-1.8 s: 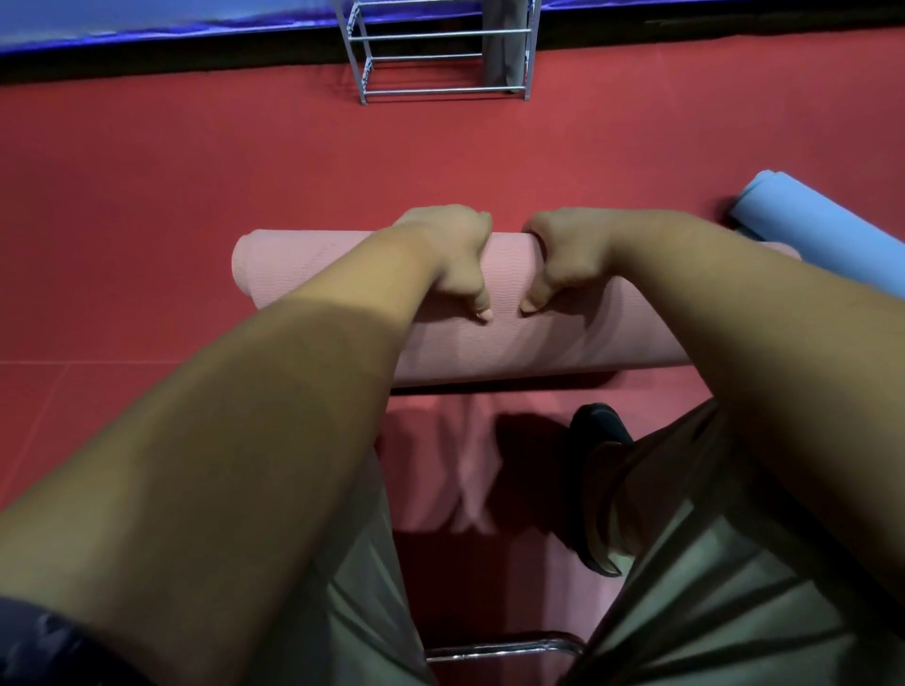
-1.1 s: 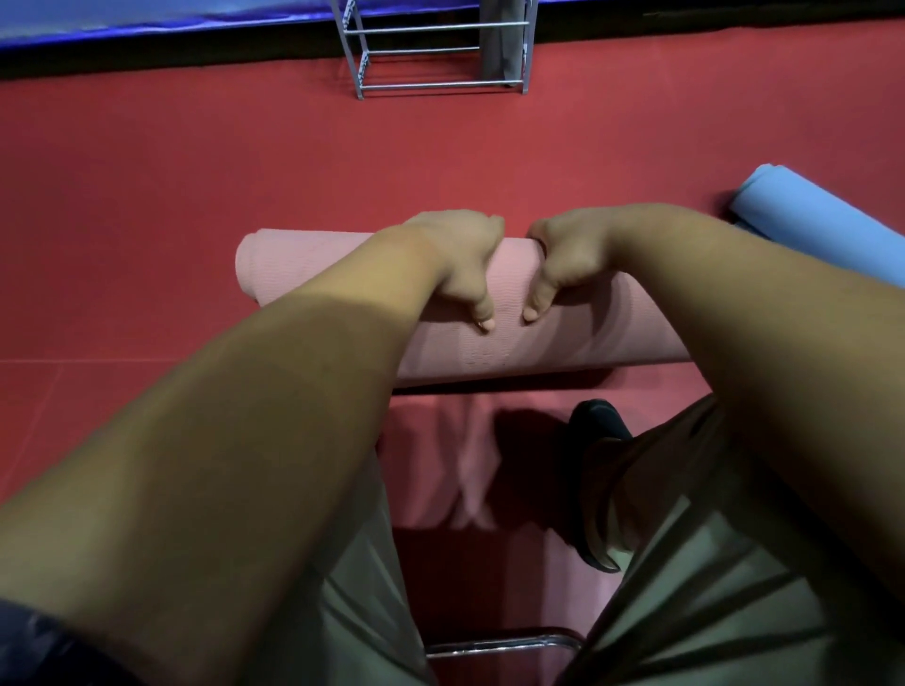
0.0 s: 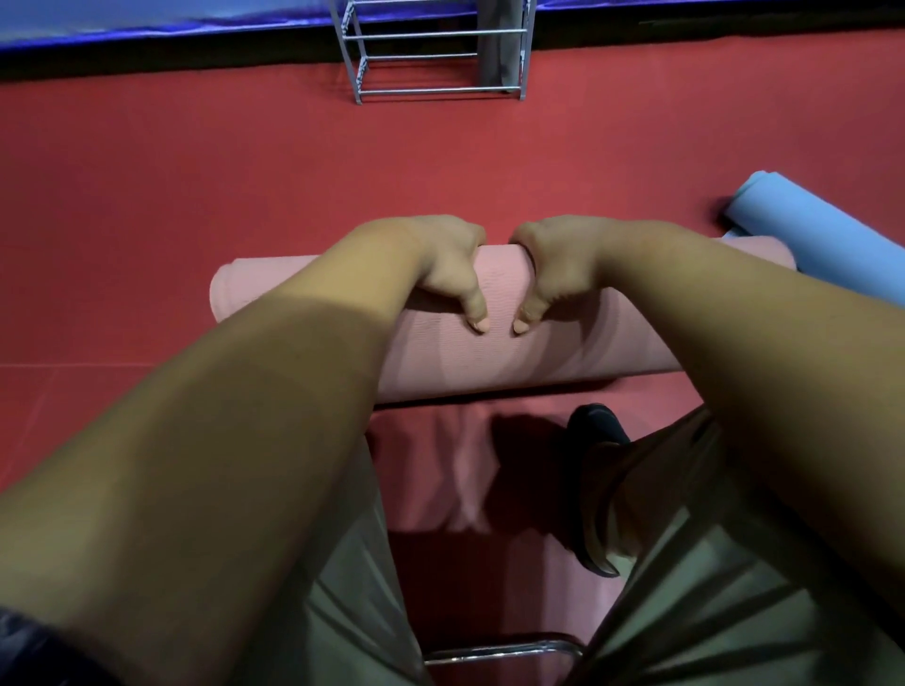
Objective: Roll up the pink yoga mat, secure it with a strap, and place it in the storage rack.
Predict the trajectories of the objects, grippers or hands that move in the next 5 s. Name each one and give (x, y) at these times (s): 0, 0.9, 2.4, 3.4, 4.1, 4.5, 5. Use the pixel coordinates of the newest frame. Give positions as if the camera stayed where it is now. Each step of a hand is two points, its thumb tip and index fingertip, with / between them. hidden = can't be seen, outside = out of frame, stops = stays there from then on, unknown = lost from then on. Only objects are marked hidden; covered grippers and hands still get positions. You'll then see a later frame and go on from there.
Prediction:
pink yoga mat: (502, 311) (504, 314) (494, 313) (480, 255) outside (452, 43) (470, 314)
left hand: (483, 330)/(471, 268) (489, 339)/(475, 258) (473, 326)/(457, 270) (455, 271)/(433, 199) outside (398, 95)/outside (436, 364)/(431, 308)
right hand: (518, 338)/(520, 270) (519, 332)/(529, 288) (513, 337)/(512, 247) (502, 278)/(501, 198) outside (493, 91)/outside (494, 375)/(496, 316)

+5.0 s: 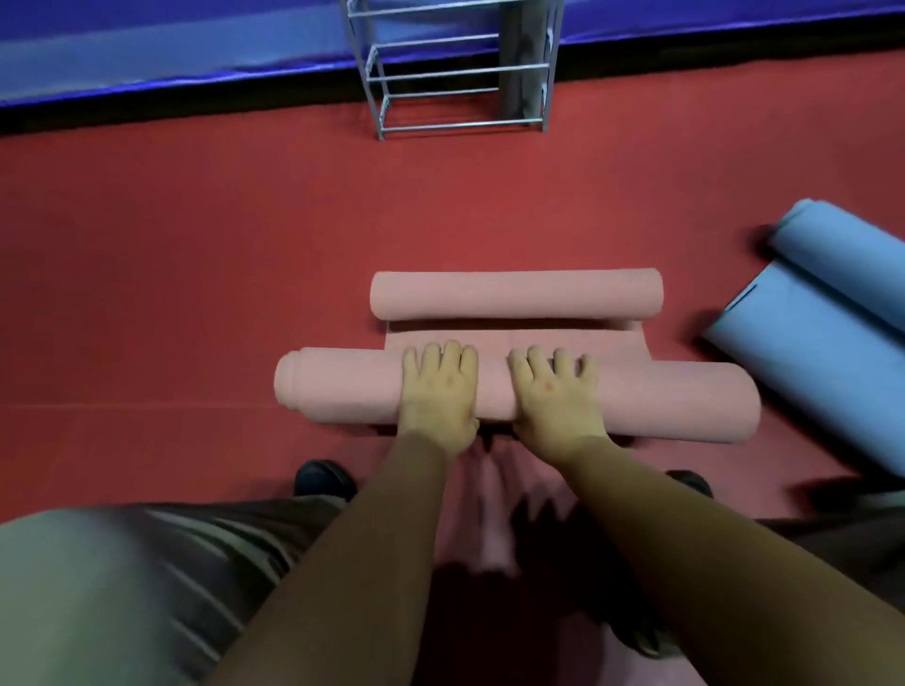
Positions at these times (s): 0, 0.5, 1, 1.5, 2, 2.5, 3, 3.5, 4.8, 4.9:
pink yoga mat: (502, 368) (499, 437) (503, 442) (502, 446) (503, 441) (510, 439) (503, 443) (517, 417) (523, 382) (520, 384)
left hand: (466, 422)/(460, 362) (474, 490)/(465, 434) (482, 523)/(468, 452) (482, 544)/(469, 473) (484, 530)/(469, 480) (477, 533)/(468, 463) (490, 518)/(471, 444) (499, 453)/(483, 393) (499, 393)/(470, 319) (496, 392)/(470, 323)
right hand: (530, 435)/(530, 369) (511, 487)/(511, 431) (511, 520)/(513, 460) (517, 542)/(507, 471) (505, 532)/(496, 462) (499, 505)/(501, 444) (523, 497)/(520, 444) (538, 439)/(539, 387) (539, 413)/(543, 281) (536, 412)/(540, 293)

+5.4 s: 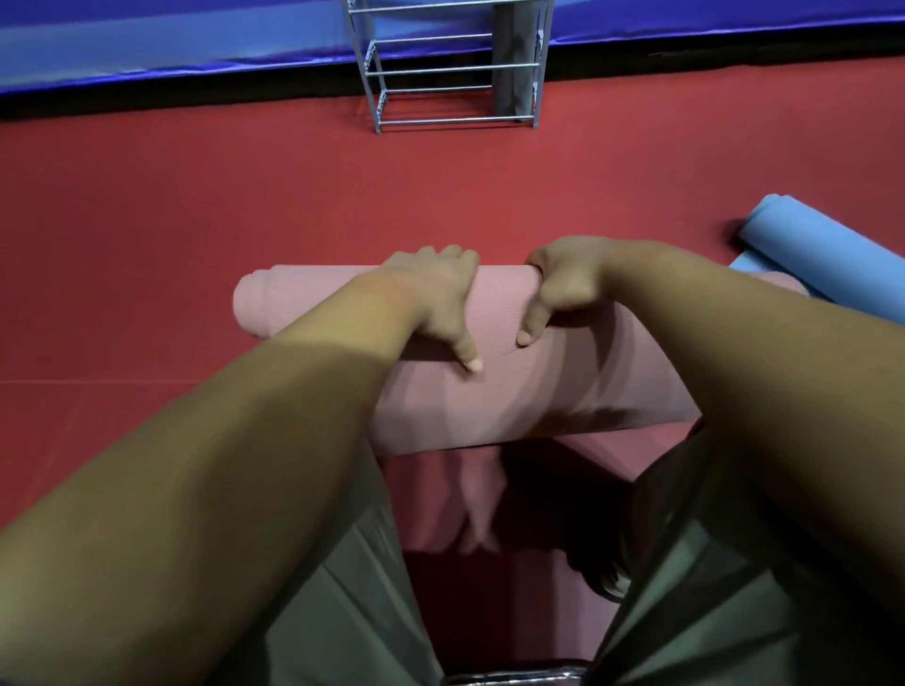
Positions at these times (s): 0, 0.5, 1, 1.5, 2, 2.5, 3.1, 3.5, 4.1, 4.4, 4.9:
left hand: (480, 371)/(465, 280) (466, 353)/(448, 291) (478, 375)/(473, 292) (479, 355)/(466, 298) (480, 362)/(475, 294) (489, 367)/(485, 290) (482, 353)/(474, 297) (491, 361)/(479, 297) (493, 371)/(489, 291) (488, 359)/(479, 297) (496, 356)/(487, 289)
right hand: (526, 348)/(539, 307) (499, 366)/(497, 269) (523, 355)/(528, 311) (510, 365)/(511, 299) (514, 353)/(509, 303) (513, 356)/(516, 311) (507, 361)/(504, 299) (515, 352)/(512, 310) (517, 355)/(517, 310) (510, 352)/(506, 301) (518, 357)/(518, 305)

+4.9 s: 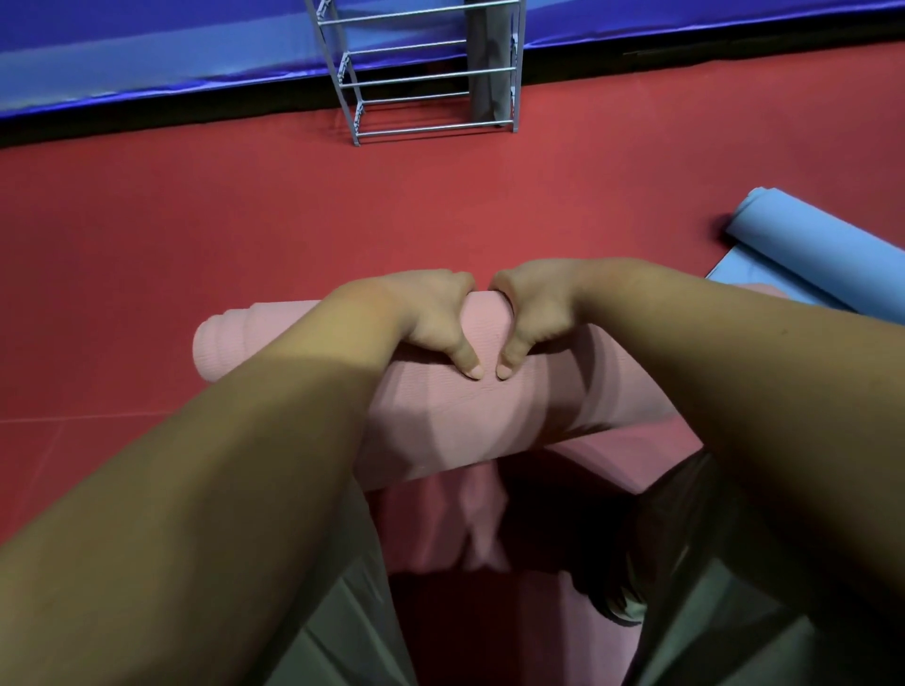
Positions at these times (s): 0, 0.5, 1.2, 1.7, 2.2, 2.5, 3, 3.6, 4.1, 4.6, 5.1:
left hand: (480, 380)/(469, 306) (466, 379)/(460, 321) (479, 389)/(465, 314) (487, 384)/(477, 314) (473, 377)/(458, 324) (483, 372)/(466, 311) (471, 378)/(457, 317) (471, 394)/(469, 293) (460, 377)/(446, 327) (478, 403)/(476, 324) (469, 384)/(463, 337)
right hand: (505, 379)/(502, 321) (498, 389)/(485, 306) (500, 371)/(504, 328) (508, 380)/(508, 331) (501, 387)/(486, 305) (504, 371)/(501, 320) (494, 360)/(492, 303) (500, 360)/(513, 325) (494, 384)/(486, 312) (511, 375)/(511, 347) (496, 387)/(493, 338)

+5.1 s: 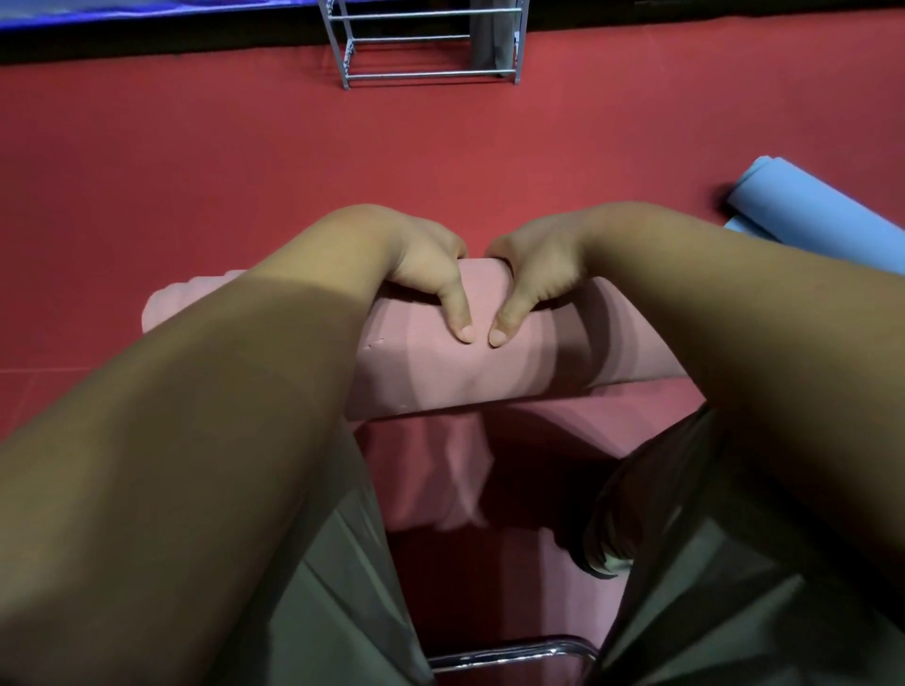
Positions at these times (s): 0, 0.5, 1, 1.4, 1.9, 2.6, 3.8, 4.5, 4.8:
pink yoga mat: (482, 330) (481, 336) (478, 320) (485, 318) (480, 311) (476, 312) (479, 311) (492, 313) (496, 247)
left hand: (468, 343)/(461, 296) (471, 364)/(458, 294) (463, 333)/(449, 295) (468, 359)/(463, 272) (464, 334)/(457, 284) (470, 342)/(449, 278) (465, 322)/(444, 286) (487, 354)/(469, 278) (485, 288)/(449, 233)
right hand: (496, 347)/(493, 298) (494, 338)/(492, 312) (488, 342)/(488, 283) (495, 327)/(500, 289) (494, 350)/(485, 273) (483, 324)/(484, 274) (490, 357)/(480, 269) (506, 338)/(509, 294) (480, 249)/(523, 185)

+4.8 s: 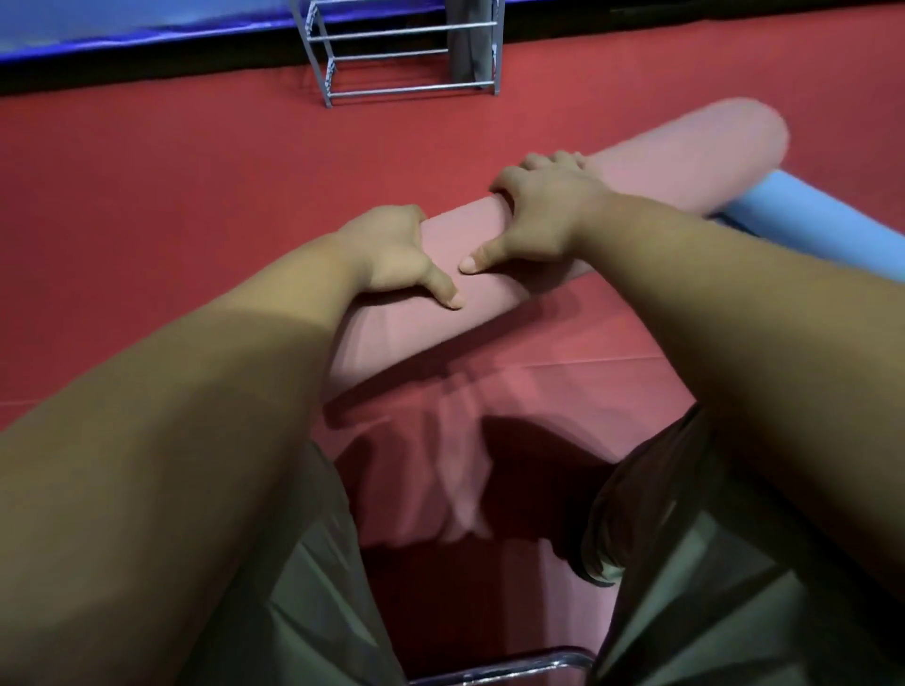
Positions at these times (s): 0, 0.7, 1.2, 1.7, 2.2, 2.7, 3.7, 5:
pink yoga mat: (474, 263) (489, 199) (471, 182) (459, 176) (448, 190) (465, 207) (466, 274) (438, 250)
left hand: (464, 304)/(428, 251) (495, 258)/(456, 234) (453, 209)/(453, 185) (444, 215)/(428, 192) (450, 195)/(394, 136) outside/(410, 57) (442, 83)/(396, 82) (392, 101)/(377, 75)
right hand: (456, 267)/(498, 201) (488, 138)/(506, 179) (448, 197)/(491, 186) (455, 261)/(490, 204) (483, 236)/(490, 152) (448, 223)/(522, 143) (454, 285)/(500, 223) (400, 89)/(469, 169)

